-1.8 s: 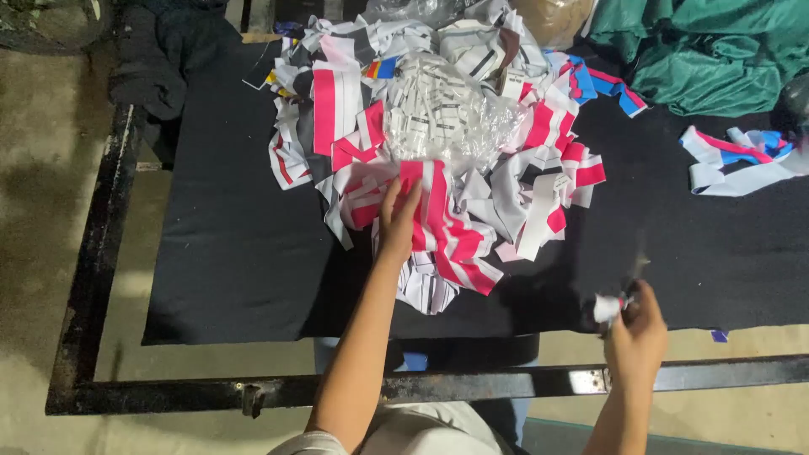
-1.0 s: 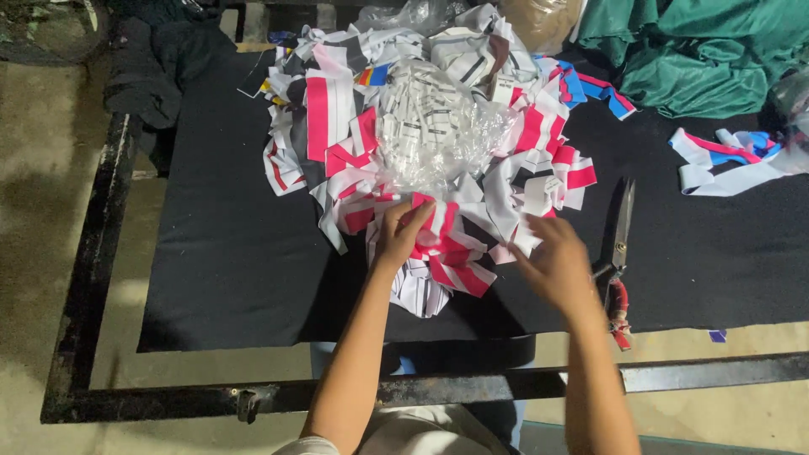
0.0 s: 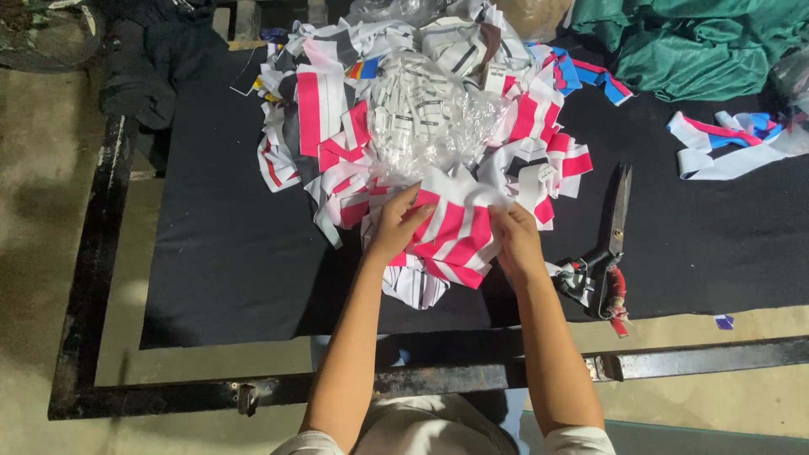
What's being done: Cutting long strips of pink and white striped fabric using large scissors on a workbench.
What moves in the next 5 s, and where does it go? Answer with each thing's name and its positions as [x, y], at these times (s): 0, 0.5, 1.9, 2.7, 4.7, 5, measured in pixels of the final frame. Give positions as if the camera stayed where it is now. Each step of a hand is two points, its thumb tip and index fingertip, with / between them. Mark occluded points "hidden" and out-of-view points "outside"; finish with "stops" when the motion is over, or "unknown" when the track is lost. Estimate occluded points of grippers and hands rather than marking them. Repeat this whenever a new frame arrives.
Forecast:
large tailor's scissors: [616, 248] [616, 248] [616, 248] [616, 248] [607, 254] [592, 264]
wide pink and white striped fabric: [451, 234] [448, 238] [409, 256] [450, 245] [436, 234] [430, 233]
left hand: [427, 206]/[427, 185] [432, 217]/[423, 218] [430, 192]/[408, 172] [422, 192]/[438, 213] [405, 192]/[416, 202] [413, 189]/[395, 210]
right hand: [491, 207]/[488, 210] [491, 233]/[485, 245] [375, 329]/[354, 319] [491, 199]/[487, 197] [592, 279]/[599, 287] [611, 282]/[591, 273]

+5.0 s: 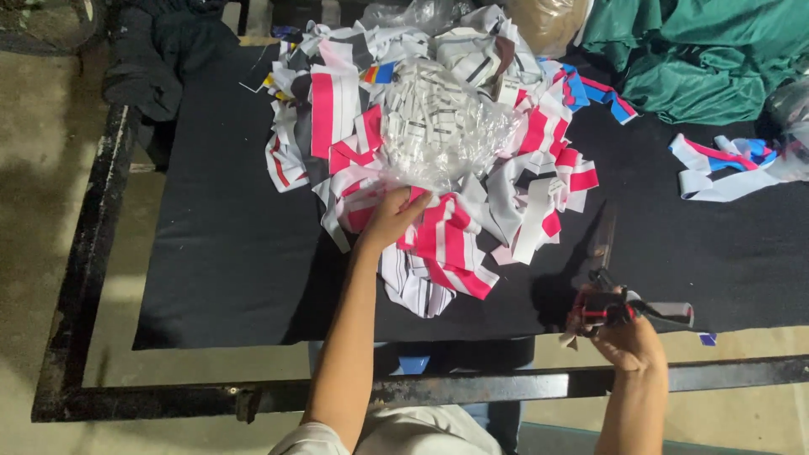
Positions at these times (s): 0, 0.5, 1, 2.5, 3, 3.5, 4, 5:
large tailor's scissors: [599, 278] [546, 299] [469, 319] [453, 265] stops
wide pink and white striped fabric: [442, 240] [440, 228] [432, 221] stops
left hand: [428, 195]/[408, 215] [394, 217]/[403, 171] [396, 211]/[412, 189] [413, 191]/[418, 179] [411, 191]/[423, 180] [409, 189]/[414, 174] [410, 187]/[417, 170] [408, 188]/[424, 180]
right hand: [617, 296]/[597, 286] [555, 337]/[522, 342] [468, 366]/[459, 361] [461, 296]/[446, 300] [450, 310]/[441, 307] [461, 323]/[444, 313] [451, 314]/[445, 319] [448, 314]/[451, 326]

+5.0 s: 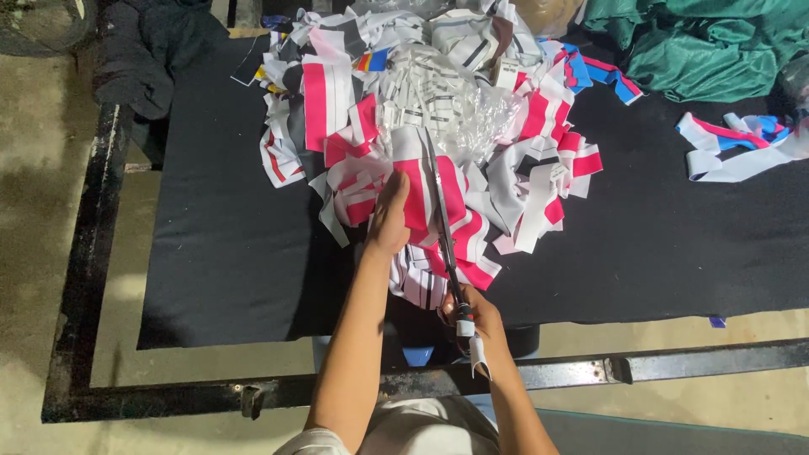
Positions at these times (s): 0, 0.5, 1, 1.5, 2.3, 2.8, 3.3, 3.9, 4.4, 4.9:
large tailor's scissors: [447, 249] [448, 246] [445, 238] [450, 239] [452, 235] [448, 233] [447, 234] [446, 233] [453, 241] [599, 251]
wide pink and white striped fabric: [432, 206] [432, 207] [433, 208] [438, 212] [443, 216] [441, 215] [441, 215] [441, 214] [448, 218] [448, 230]
left hand: [403, 176]/[420, 168] [401, 177]/[413, 166] [410, 183]/[412, 167] [414, 186]/[424, 168] [414, 186]/[429, 174] [413, 185]/[422, 167] [422, 189]/[422, 166] [413, 185]/[414, 167] [421, 179]/[427, 163] [427, 189]/[429, 195]
right hand: [448, 304]/[451, 316] [446, 303]/[447, 313] [441, 297]/[438, 302] [443, 292]/[436, 292] [443, 289]/[437, 288] [442, 286]/[437, 295] [439, 286]/[440, 300] [438, 287]/[441, 300] [447, 302]/[443, 296] [579, 262]/[588, 266]

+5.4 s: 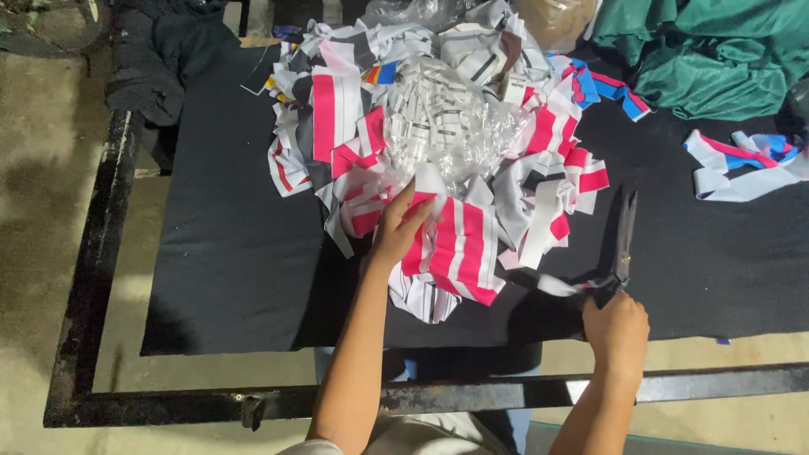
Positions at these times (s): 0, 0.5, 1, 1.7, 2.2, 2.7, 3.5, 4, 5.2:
wide pink and white striped fabric: [455, 246] [461, 260] [474, 262] [474, 262] [474, 262] [474, 262] [470, 244] [468, 243] [455, 226]
narrow pink and white fabric strip: hidden [443, 222] [484, 214] [476, 214] [484, 225] [481, 222] [605, 60] [557, 122] [546, 131]
left hand: [427, 198]/[429, 167] [447, 214]/[459, 197] [439, 235]/[452, 197] [480, 241]/[489, 205] [473, 246]/[464, 234] [470, 233]/[468, 218] [434, 202]/[441, 194] [439, 206]/[441, 195] [449, 205]/[416, 159]
right hand: [589, 295]/[609, 306] [468, 226]/[468, 211] [547, 209]/[553, 208] [472, 239]/[500, 202] [481, 231]/[495, 211] [528, 208]/[520, 225] [649, 17]/[638, 43] [594, 96]/[597, 75] [461, 248]/[454, 237]

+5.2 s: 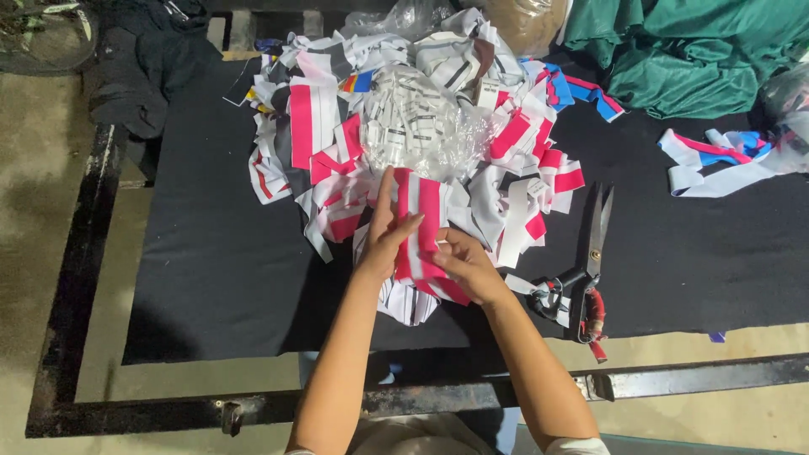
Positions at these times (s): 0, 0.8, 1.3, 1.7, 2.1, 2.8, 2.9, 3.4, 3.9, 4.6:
wide pink and white striped fabric: [421, 230] [438, 230] [434, 230] [440, 230] [453, 231] [514, 235] [509, 240] [462, 74] [443, 136] [474, 236]
left hand: [419, 210]/[388, 167] [350, 190]/[334, 166] [355, 190]/[338, 168] [421, 218]/[410, 198] [449, 243]/[428, 259] [460, 298]/[448, 291] [459, 303]/[446, 297] [435, 185]/[428, 196] [419, 219]/[413, 218] [447, 368]/[442, 359]
right hand: [435, 253]/[429, 242] [488, 237]/[481, 228] [488, 238]/[485, 226] [476, 223]/[475, 202] [487, 226]/[504, 179] [583, 240]/[619, 182] [583, 231]/[615, 178] outside [466, 167]/[482, 144] [499, 165]/[480, 176]

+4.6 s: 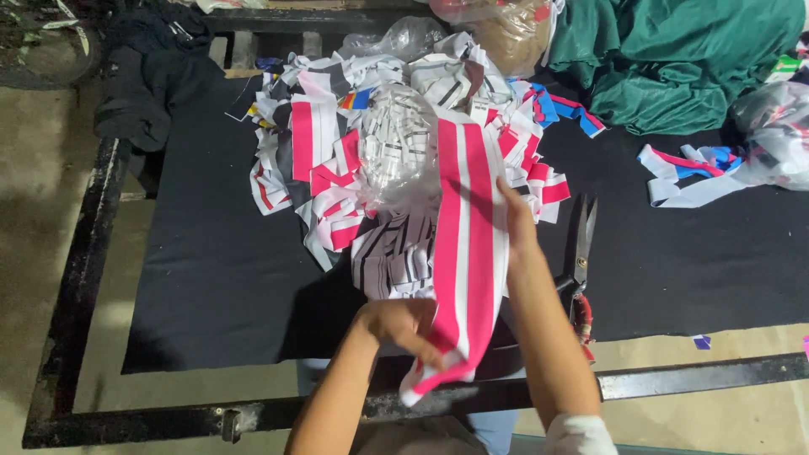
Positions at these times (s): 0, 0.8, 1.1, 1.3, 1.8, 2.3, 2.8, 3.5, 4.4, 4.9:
wide pink and white striped fabric: [468, 240] [396, 154] [409, 167] [417, 177] [411, 163] [412, 164] [415, 158] [414, 162] [413, 155] [412, 154]
left hand: [444, 367]/[440, 358] [434, 225]/[427, 228] [448, 247]/[444, 242] [442, 273]/[443, 250] [437, 235]/[429, 246] [424, 236]/[417, 228] [431, 245]/[421, 211] [415, 235]/[414, 200] [429, 239]/[431, 215] [438, 240]/[435, 224]
right hand: [490, 176]/[472, 186] [452, 119]/[457, 119] [447, 215]/[432, 227] [456, 225]/[451, 227] [442, 242]/[448, 229] [444, 245]/[458, 215] [452, 242]/[469, 210] [461, 238]/[483, 208] [464, 239]/[480, 211] [452, 244]/[467, 214]

